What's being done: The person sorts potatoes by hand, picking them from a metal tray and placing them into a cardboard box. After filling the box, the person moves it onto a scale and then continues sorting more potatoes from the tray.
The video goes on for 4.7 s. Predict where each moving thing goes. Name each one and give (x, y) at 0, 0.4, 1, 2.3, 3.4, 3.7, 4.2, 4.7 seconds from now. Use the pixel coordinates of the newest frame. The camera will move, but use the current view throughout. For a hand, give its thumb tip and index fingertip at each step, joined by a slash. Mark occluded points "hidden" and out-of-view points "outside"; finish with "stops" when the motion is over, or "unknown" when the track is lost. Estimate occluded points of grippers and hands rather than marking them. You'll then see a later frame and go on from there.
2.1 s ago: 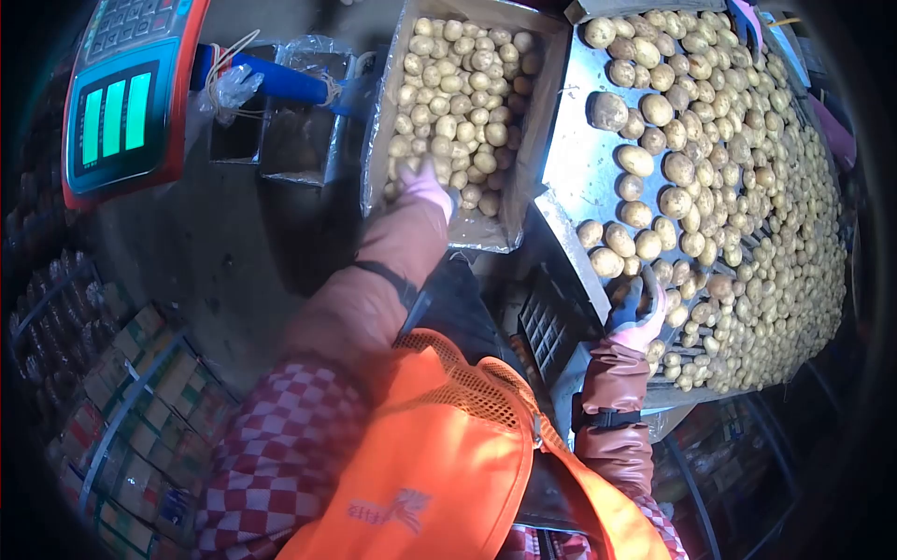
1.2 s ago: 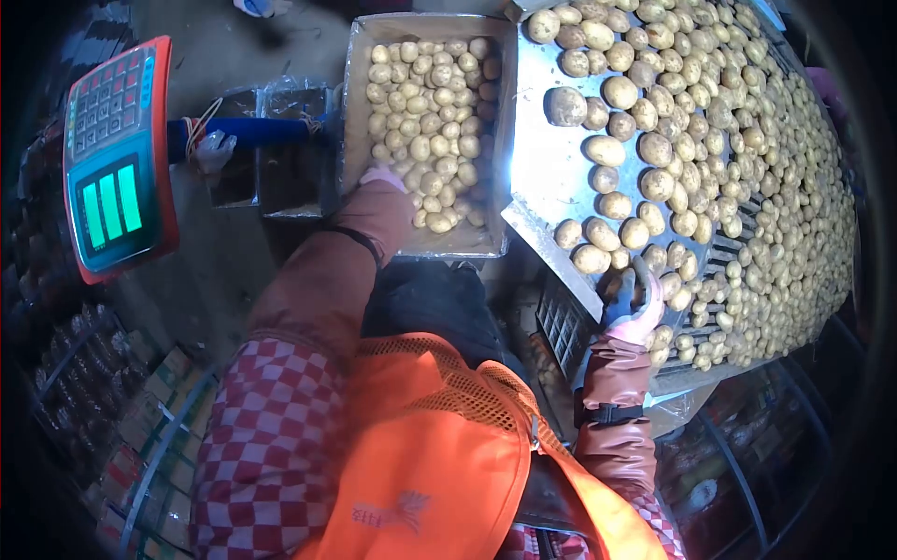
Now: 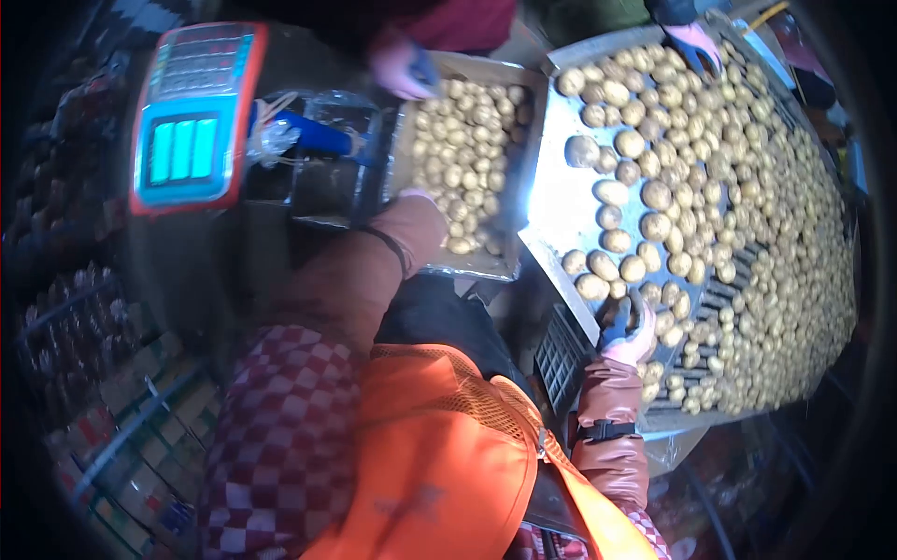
yellow potato: hidden (414, 244) (700, 298) hidden hidden hidden hidden hidden
left hand: (435, 229)/(431, 212) (429, 245)/(428, 236) (499, 271)/(506, 250) (448, 234)/(457, 219) (470, 254)/(473, 222) (444, 203)/(451, 190) (449, 124)/(445, 119) (455, 122)/(444, 115)

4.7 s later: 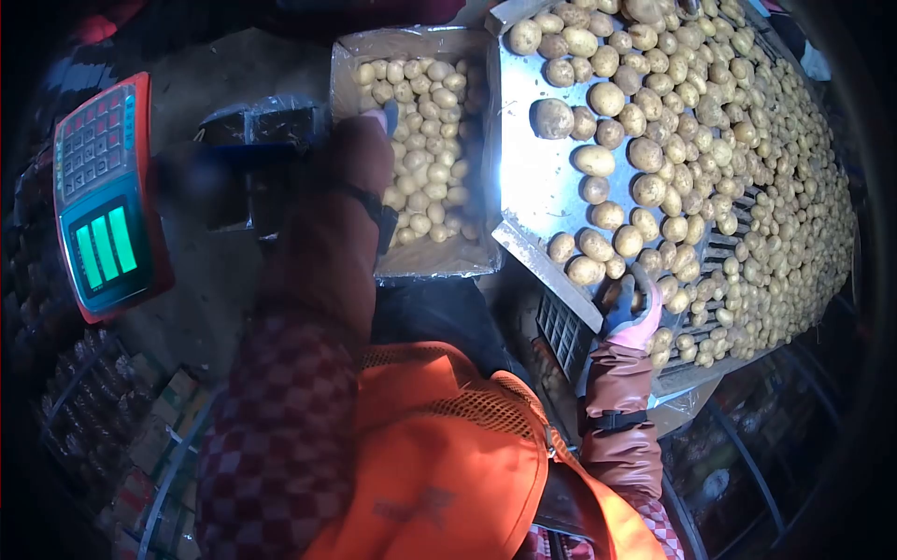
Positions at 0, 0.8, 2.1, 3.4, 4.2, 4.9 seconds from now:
yellow potato: hidden hidden (362, 312) hidden (395, 171) hidden
yellow potato: hidden hidden (484, 271) (704, 285) hidden hidden
left hand: (399, 104)/(385, 98) (373, 201)/(368, 197) (373, 325)/(369, 288) (392, 239)/(388, 221) (409, 205)/(406, 180) (429, 148)/(422, 118)
right hand: (627, 278)/(634, 268) (625, 278)/(632, 265) (519, 226)/(442, 223) (673, 332)/(677, 288) (643, 304)/(651, 293) (640, 301)/(649, 291)

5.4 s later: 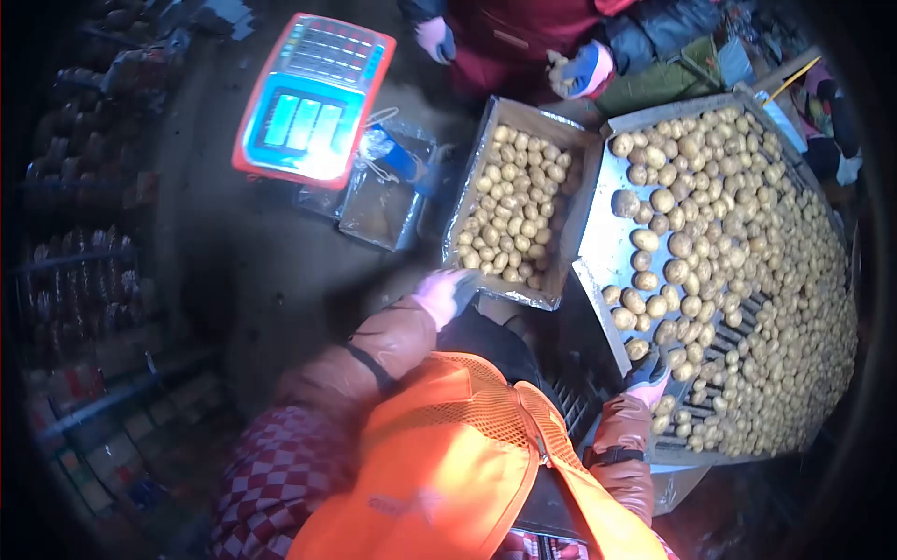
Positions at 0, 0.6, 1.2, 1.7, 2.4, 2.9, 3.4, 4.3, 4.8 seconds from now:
left hand: (471, 285)/(472, 274) (494, 335)/(484, 339) (508, 364)/(495, 347) (435, 264)/(406, 234) (462, 227)/(474, 225) (412, 245)/(419, 244) (332, 281)/(334, 282) (384, 355)/(381, 355) (348, 284)/(344, 285)
right hand: (653, 352)/(657, 346) (646, 348)/(655, 335) (638, 343)/(647, 333) (651, 353)/(658, 344) (557, 339)/(564, 332) (546, 311)/(556, 310) (530, 261)/(528, 257) (603, 337)/(620, 308) (617, 316)/(623, 306)

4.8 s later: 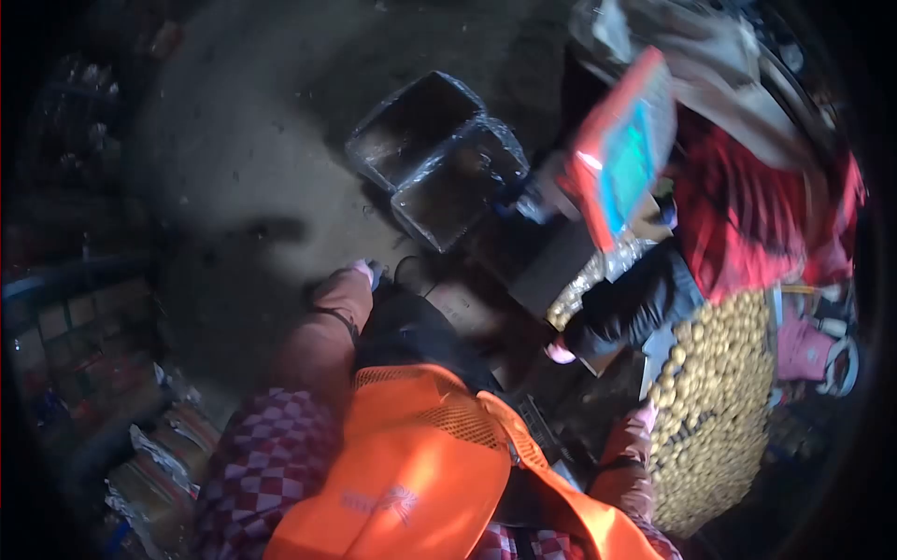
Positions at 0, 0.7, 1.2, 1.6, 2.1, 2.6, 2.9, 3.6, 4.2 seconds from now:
empty plastic-lined cardboard box: (413, 129) (410, 130) (365, 127) (359, 266) (560, 337) (637, 322) (634, 306) (620, 287) (682, 296)
left hand: (378, 266)/(371, 263) (385, 163)/(376, 176) (325, 169)/(318, 174) (274, 305)/(268, 301) (467, 372)/(458, 360) (579, 381)/(575, 378) (583, 326)/(579, 312) (577, 308)/(571, 296) (665, 339)/(673, 323)
right hand: (642, 401)/(646, 394) (652, 399)/(657, 396) (643, 403)/(648, 399) (631, 408)/(641, 406) (624, 458)/(640, 452) (627, 466)/(643, 460) stops

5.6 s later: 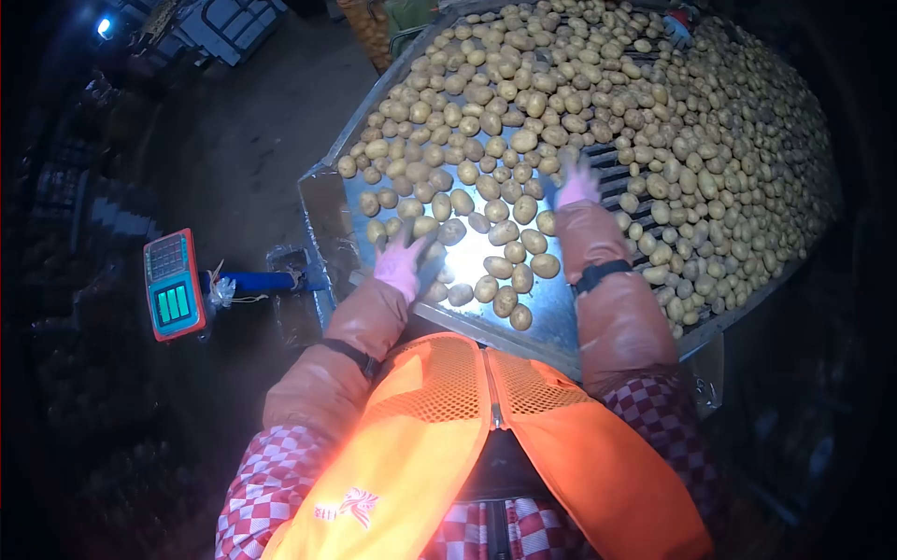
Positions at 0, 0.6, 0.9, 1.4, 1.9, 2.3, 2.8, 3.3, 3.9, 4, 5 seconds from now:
handful of small potatoes: hidden hidden hidden hidden hidden hidden hidden hidden (587, 282) (579, 286) (592, 384)
left hand: (438, 263)/(433, 232) (489, 166)/(481, 132) (447, 211)/(455, 179) (435, 250)/(443, 226) (491, 272)/(515, 254) (469, 177)/(470, 160) (477, 237)/(490, 211) (436, 235)/(439, 213) (509, 224)/(518, 216) (508, 226)/(517, 217) (487, 291)/(507, 257)
right hand: (546, 189)/(558, 161) (486, 297)/(468, 269) (544, 305)/(537, 275) (598, 278)/(601, 259) (565, 258)/(562, 252) (599, 225)/(598, 212) (532, 265)/(524, 239) (574, 184)/(585, 176) (602, 256)/(589, 246) (592, 264)/(579, 253) (614, 376)/(601, 366)

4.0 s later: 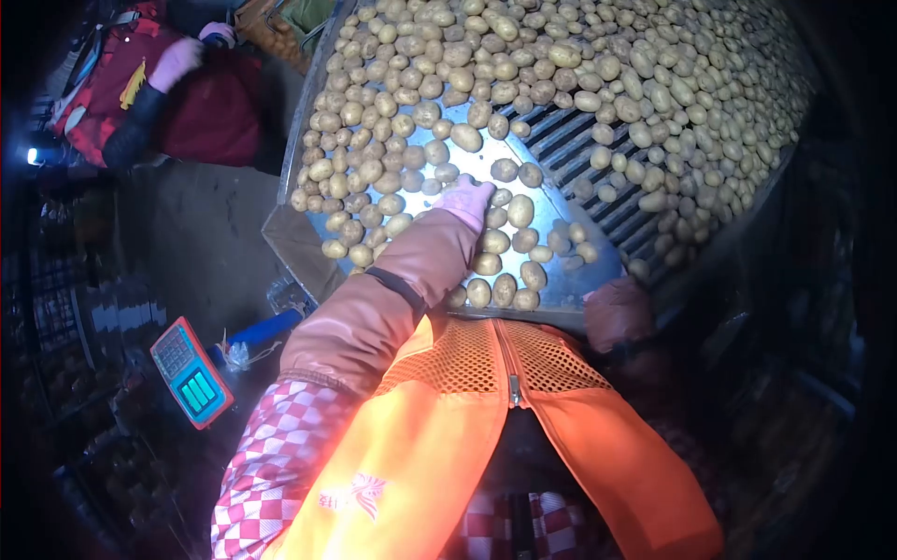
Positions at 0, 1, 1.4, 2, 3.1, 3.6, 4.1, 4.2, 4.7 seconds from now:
handful of small potatoes: (575, 246) (615, 343) hidden hidden hidden hidden hidden hidden hidden
left hand: (482, 203)/(489, 189) (482, 278)/(491, 238) (474, 255)/(488, 221) (486, 262)/(490, 224) (395, 146)/(363, 122) (439, 232)/(429, 192) (432, 267)/(423, 224) (410, 265)/(402, 230) (433, 197)/(426, 163)
right hand: (582, 219)/(565, 210) (635, 329)/(620, 322) (609, 412)/(601, 401) (683, 369)/(688, 359) (495, 249)/(496, 228) (526, 174)/(507, 181) (469, 193)/(450, 164) (477, 228)/(456, 198) (468, 269)/(438, 250)

